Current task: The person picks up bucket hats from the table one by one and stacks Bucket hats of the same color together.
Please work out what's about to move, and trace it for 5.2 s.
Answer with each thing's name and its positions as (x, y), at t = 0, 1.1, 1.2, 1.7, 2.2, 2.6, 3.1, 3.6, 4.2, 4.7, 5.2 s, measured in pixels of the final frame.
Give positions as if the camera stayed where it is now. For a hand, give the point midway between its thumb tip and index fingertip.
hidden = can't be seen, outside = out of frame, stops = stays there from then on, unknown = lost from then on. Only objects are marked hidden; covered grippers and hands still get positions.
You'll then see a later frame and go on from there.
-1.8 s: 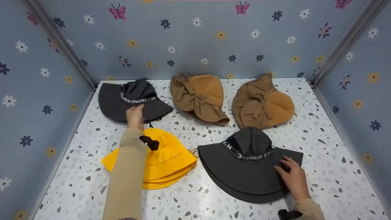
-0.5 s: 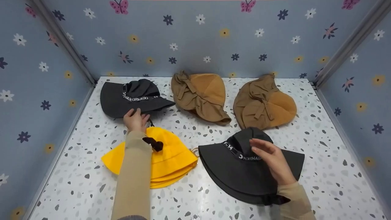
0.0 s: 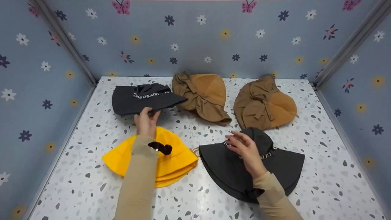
black bucket hat with lettered band: (147, 99) (174, 102) (179, 102) (190, 108) (195, 107) (203, 109) (205, 110) (208, 110) (208, 112) (217, 116) (226, 124)
left hand: (138, 108) (170, 114) (173, 115) (189, 121) (197, 121) (195, 120) (186, 115) (190, 119) (201, 123) (200, 126) (191, 120)
right hand: (227, 133) (211, 125) (211, 125) (215, 118) (218, 119) (223, 119) (230, 122) (241, 121) (244, 118) (255, 119) (265, 123)

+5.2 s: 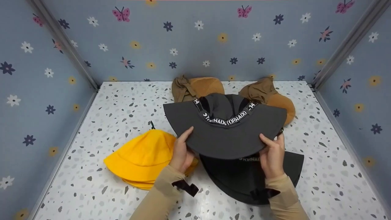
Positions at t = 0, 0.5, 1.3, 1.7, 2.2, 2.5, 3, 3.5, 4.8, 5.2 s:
black bucket hat with lettered band: (225, 125) (228, 128) (244, 139) (253, 148) (260, 157) (258, 162) (257, 163) stops
left hand: (190, 122) (190, 123) (197, 127) (201, 131) (206, 137) (206, 141) (202, 143) (208, 143) (210, 133) (203, 120)
right hand: (263, 124) (268, 127) (288, 134) (298, 141) (305, 152) (305, 157) (301, 160) (298, 163) (292, 161) (289, 156)

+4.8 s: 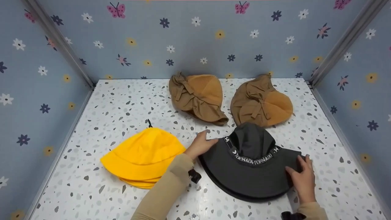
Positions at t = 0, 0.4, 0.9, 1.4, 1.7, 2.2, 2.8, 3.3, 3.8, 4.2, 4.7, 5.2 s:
brown bucket hat with bow: (198, 97) (198, 97) (198, 97) (197, 98) (197, 100) (196, 100) (204, 104) (206, 104) (209, 107) (207, 108) stops
left hand: (208, 131) (200, 117) (195, 112) (194, 113) (195, 115) (194, 114) (203, 118) (194, 120) (185, 110) (177, 116) stops
right hand: (290, 158) (286, 153) (272, 142) (231, 124) (226, 119) (227, 115) (221, 112) (226, 112) (232, 111) stops

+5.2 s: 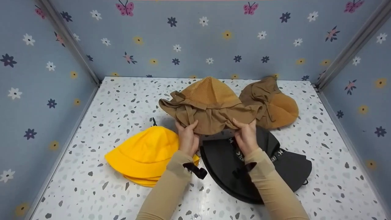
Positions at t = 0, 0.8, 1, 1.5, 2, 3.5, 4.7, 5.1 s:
brown bucket hat with bow: (210, 108) (209, 108) (207, 110) (203, 109) stops
left hand: (181, 117) (177, 112) (175, 113) (173, 113) (171, 113) (190, 110) (216, 125) (217, 125)
right hand: (239, 112) (236, 113) (234, 115) (224, 116) (229, 117) (274, 113) (263, 115) (271, 110)

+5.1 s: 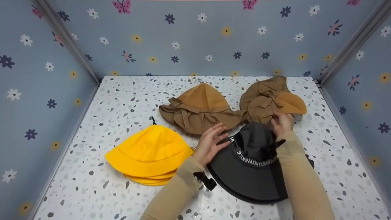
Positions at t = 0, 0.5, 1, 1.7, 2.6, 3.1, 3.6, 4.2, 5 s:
brown bucket hat with bow: (271, 101) (276, 101) (255, 106) (241, 114) (234, 110) (227, 106) (225, 105) (229, 109) (233, 114)
left hand: (216, 123) (218, 123) (214, 115) (224, 106) (223, 111) (220, 107) (222, 106) (215, 106) (198, 99)
right hand: (272, 107) (277, 102) (262, 108) (252, 113) (252, 111) (257, 112) (250, 110) (250, 114) (257, 118)

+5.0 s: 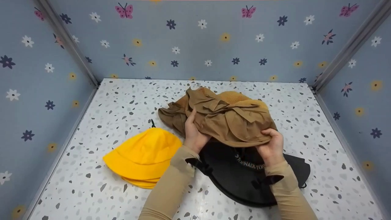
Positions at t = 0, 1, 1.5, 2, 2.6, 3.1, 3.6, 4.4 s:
brown bucket hat with bow: (232, 117) (222, 111) (217, 105) (207, 104) (204, 106) (204, 109) stops
left hand: (198, 102) (197, 110) (186, 104) (164, 101) (165, 107) (166, 111) (167, 114) (160, 110)
right hand: (255, 121) (250, 115) (246, 105) (234, 99) (230, 101) (231, 105) (230, 110) (241, 111)

